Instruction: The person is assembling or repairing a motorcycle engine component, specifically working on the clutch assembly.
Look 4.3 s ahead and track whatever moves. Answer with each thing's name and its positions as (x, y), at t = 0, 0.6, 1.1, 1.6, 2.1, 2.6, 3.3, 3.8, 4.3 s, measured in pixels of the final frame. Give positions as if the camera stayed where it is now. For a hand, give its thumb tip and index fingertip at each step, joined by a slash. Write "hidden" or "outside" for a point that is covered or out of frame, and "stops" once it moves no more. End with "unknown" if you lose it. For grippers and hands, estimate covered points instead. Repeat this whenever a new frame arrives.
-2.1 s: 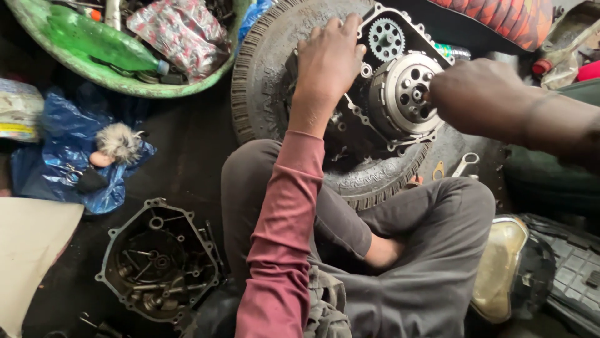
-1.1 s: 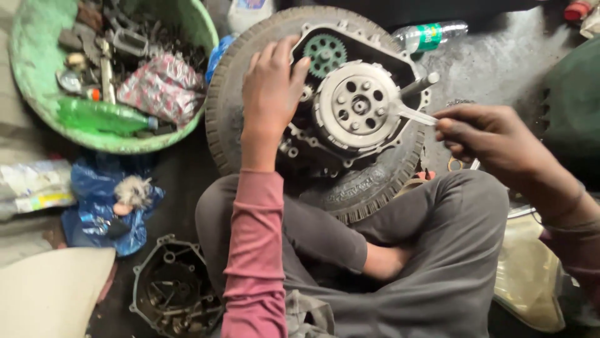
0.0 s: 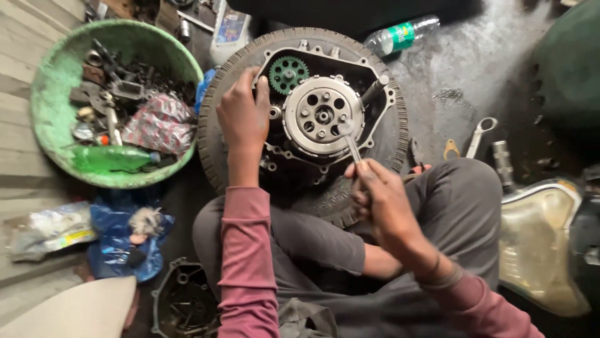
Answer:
small steel spanner: (353, 150) (372, 123) (363, 124) (360, 123) (357, 127) (364, 131) (415, 58) (407, 77) (415, 83)
engine crankcase with clutch and green gear: (315, 111) (309, 112) (302, 113) (304, 111) (300, 106) (300, 111) (300, 111) (305, 116) (308, 116)
left hand: (263, 77)/(258, 72) (329, 110)/(308, 68) (354, 156)/(337, 78) (348, 147)/(338, 74) (350, 144)/(340, 72) (348, 149)/(342, 81) (347, 148)/(341, 72) (342, 151)/(341, 84) (345, 141)/(338, 75)
right hand: (365, 163)/(353, 174) (388, 120)/(387, 140) (377, 127)/(383, 144) (370, 122)/(386, 152) (367, 128)/(381, 157) (372, 136)/(372, 160) (415, 80)/(401, 96) (411, 81)/(388, 94) (419, 97)/(398, 111)

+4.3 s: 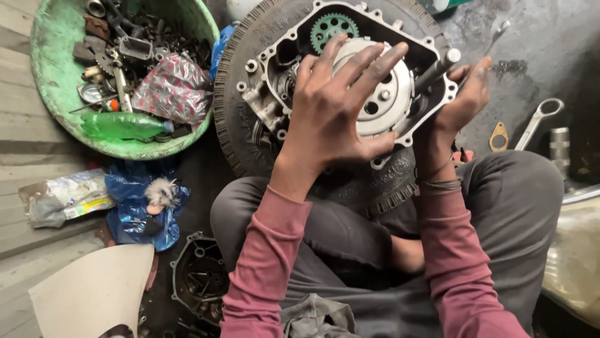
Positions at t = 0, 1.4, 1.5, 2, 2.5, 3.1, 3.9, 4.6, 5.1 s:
small steel spanner: (492, 44) (420, 118) (416, 121) (409, 103) (402, 120) (399, 115) (402, 115) (411, 130) (385, 122)
engine crankcase with clutch and green gear: (349, 86) (350, 93) (351, 92) (345, 91) (347, 81) (348, 58) (345, 62) (342, 77) (344, 81)
left hand: (397, 123)/(404, 37) (312, 47)/(294, 26) (321, 42)/(302, 17) (398, 154)/(392, 41) (384, 145)/(399, 42) (374, 139)/(422, 28) (377, 139)/(420, 23) (364, 154)/(356, 51) (366, 152)/(402, 30)
right hand: (494, 64)/(461, 80) (472, 97)/(449, 119) (436, 116)/(425, 138) (424, 98)/(424, 119) (413, 123)/(414, 153) (410, 120)/(414, 153) (412, 120)/(412, 150) (426, 132)/(419, 169) (398, 121)/(403, 158)

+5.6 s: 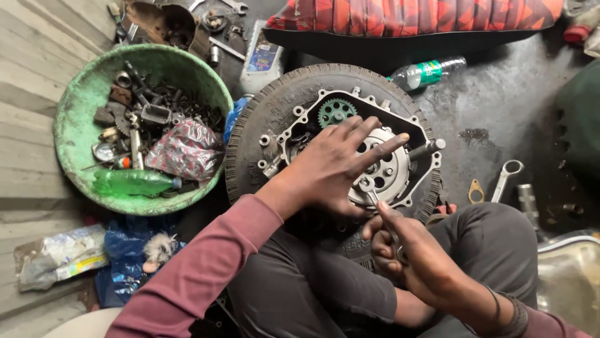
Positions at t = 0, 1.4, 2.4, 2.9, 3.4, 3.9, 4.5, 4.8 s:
small steel spanner: (375, 199) (417, 209) (364, 155) (353, 159) (353, 152) (352, 145) (347, 147) hidden
engine crankcase with clutch and green gear: (349, 154) (354, 172) (354, 172) (354, 172) (354, 172) (343, 151) (340, 149) (339, 148)
left hand: (365, 216)/(408, 134) (347, 201)/(342, 126) (312, 151)/(307, 123) (306, 153)/(298, 123) (438, 208)/(374, 151) (412, 185)/(373, 129) (403, 177)/(368, 119) (402, 173)/(351, 119)
right hand: (384, 204)/(370, 238) (435, 243)/(424, 226) (358, 131)/(376, 121) (336, 145)/(338, 124) (360, 150)/(346, 131) (395, 155)/(343, 121) (409, 166)/(340, 127) (407, 166)/(341, 121)

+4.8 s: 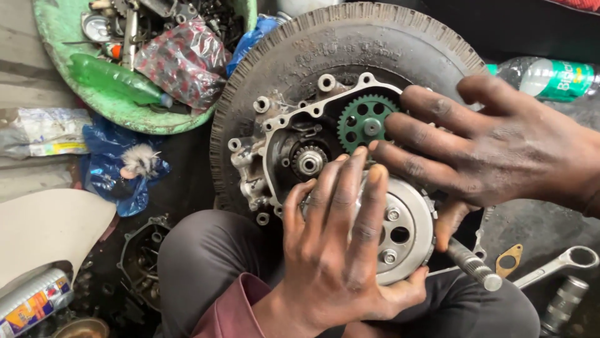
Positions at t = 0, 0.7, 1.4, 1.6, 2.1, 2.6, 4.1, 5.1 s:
small steel spanner: hidden hidden hidden hidden (380, 185) (377, 176) (359, 209) (386, 184)
engine crankcase with clutch and green gear: (352, 186) (360, 207) (367, 212) (362, 210) (340, 238) (336, 214) (329, 215) (329, 215)
left hand: (421, 266)/(385, 171) (428, 286)/(397, 196) (437, 278)/(387, 191) (435, 273)/(382, 187) (396, 290)/(319, 240) (432, 276)/(323, 213) (506, 247)/(567, 248) (313, 257)/(309, 225)
right hand: (436, 244)/(380, 138) (454, 282)/(391, 165) (447, 257)/(388, 165) (443, 248)/(392, 159) (416, 118)/(402, 137) (420, 52)/(420, 114) (463, 147)/(426, 172) (438, 96)/(435, 133)

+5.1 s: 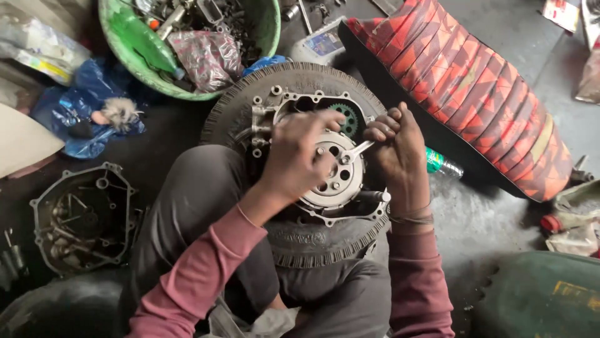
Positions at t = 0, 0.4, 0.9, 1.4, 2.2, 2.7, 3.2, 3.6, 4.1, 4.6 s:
small steel spanner: (362, 147) (355, 141) (361, 149) (339, 172) (378, 239) hidden hidden hidden hidden hidden
engine crankcase with clutch and green gear: (321, 155) (318, 154) (319, 155) (317, 159) (314, 164) (334, 155) (349, 146) (350, 143) (349, 135) (349, 135)
left hand: (325, 148)/(338, 117) (344, 159)/(346, 127) (328, 141)/(339, 122) (317, 137)/(332, 119) (320, 121)/(311, 101) (331, 80)/(325, 66) (323, 79)/(317, 64) (322, 78)/(309, 69) (301, 73)/(297, 58) (151, 242)/(136, 225)
right hand: (404, 99)/(399, 115) (388, 74)/(385, 99) (412, 95)/(404, 119) (394, 125)/(389, 152) (378, 252)/(364, 262) (360, 185)/(362, 194) (428, 141)/(425, 152) (451, 135)/(440, 148) (437, 226)/(449, 219) (414, 195)/(420, 196)

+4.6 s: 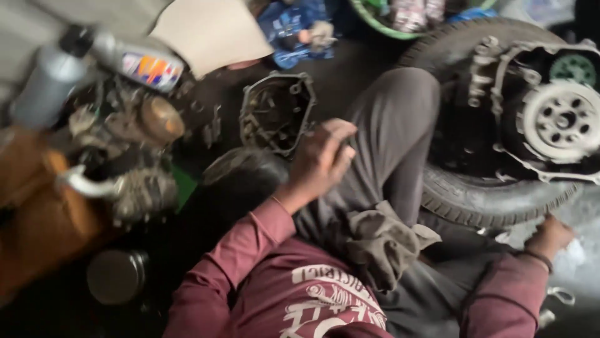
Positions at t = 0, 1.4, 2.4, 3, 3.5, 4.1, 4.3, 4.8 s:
metal engine side cover: (277, 113) (306, 50) (271, 72) (289, 89) stops
small round bearing: hidden hidden (313, 101) (313, 101) (339, 81) (381, 50) (592, 111) outside
left hand: (348, 145)/(347, 125) (284, 51)/(288, 23) (248, 71)/(230, 55) (300, 94)/(309, 80) (318, 123)/(332, 111) (393, 63)/(384, 54) (573, 109)/outside outside
right hand: (549, 210)/(557, 214) (533, 203)/(531, 210) (534, 178)/(533, 172) (486, 206)/(483, 210) (483, 221)/(480, 226) (516, 228)/(517, 229) (585, 179)/(589, 169) outside

